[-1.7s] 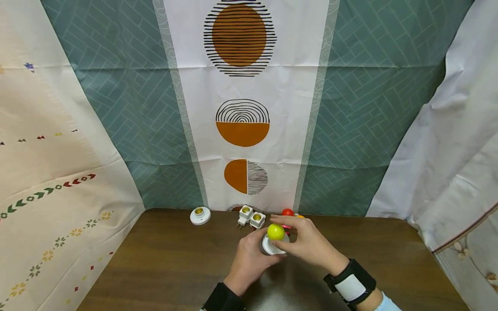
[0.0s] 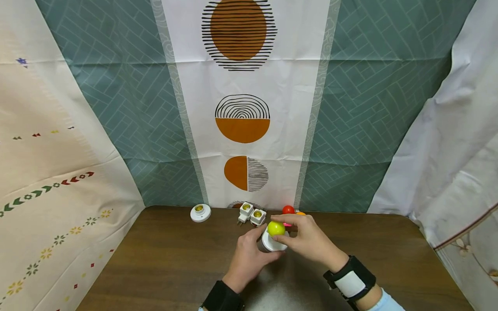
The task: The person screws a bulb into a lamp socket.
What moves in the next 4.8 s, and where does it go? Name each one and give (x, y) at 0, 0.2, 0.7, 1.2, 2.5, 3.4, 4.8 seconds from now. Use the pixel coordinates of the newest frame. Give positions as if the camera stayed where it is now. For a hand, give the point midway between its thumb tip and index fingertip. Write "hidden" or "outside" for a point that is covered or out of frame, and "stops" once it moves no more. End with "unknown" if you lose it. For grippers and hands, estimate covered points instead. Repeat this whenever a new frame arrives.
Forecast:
right hand: (270, 229) (270, 231) (271, 230) (271, 232) (269, 232) (270, 232) (276, 239)

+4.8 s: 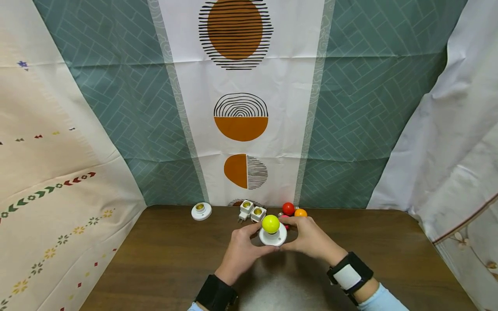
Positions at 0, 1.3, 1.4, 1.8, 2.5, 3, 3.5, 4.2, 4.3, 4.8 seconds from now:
yellow-green light bulb: (271, 225) (293, 216) (301, 211) (335, 202) (366, 206) (368, 211) stops
round white lamp socket: (273, 236) (293, 227) (301, 221) (333, 211) (364, 218) (363, 221) stops
left hand: (270, 235) (260, 228) (257, 228) (256, 230) (254, 232) (255, 233) (253, 234) (249, 229) (248, 229) (233, 218)
right hand: (275, 235) (293, 225) (302, 220) (333, 213) (364, 221) (365, 227) (365, 228) (325, 212) (314, 219) (300, 227)

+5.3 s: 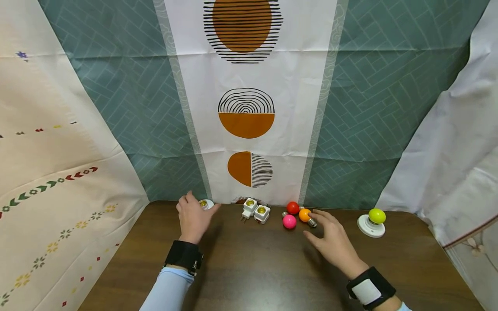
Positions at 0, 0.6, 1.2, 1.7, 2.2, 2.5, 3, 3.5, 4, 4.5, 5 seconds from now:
round white lamp socket: (205, 205) (204, 206) (205, 206) (208, 208) (230, 202) (252, 211) (284, 242) (290, 251) (288, 249) (283, 246) (282, 243)
orange light bulb: (305, 215) (305, 215) (305, 215) (305, 215) (305, 215) (305, 215) (305, 215) (304, 215) (307, 219) (311, 216) (309, 203)
left hand: (202, 200) (199, 206) (202, 209) (205, 211) (229, 203) (252, 213) (283, 242) (289, 252) (288, 251) (283, 247) (281, 242)
right hand: (305, 224) (306, 225) (305, 227) (304, 225) (309, 213) (308, 212) (305, 212) (302, 214) (304, 220) (307, 215) (304, 202)

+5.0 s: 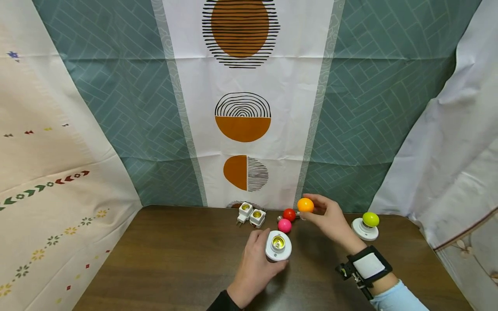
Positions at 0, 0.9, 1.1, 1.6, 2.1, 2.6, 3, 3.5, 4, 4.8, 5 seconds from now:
orange light bulb: (305, 206) (288, 219) (283, 228) (281, 235) (281, 235) (280, 235) stops
right hand: (300, 205) (282, 220) (277, 228) (275, 236) (276, 237) (275, 236) stops

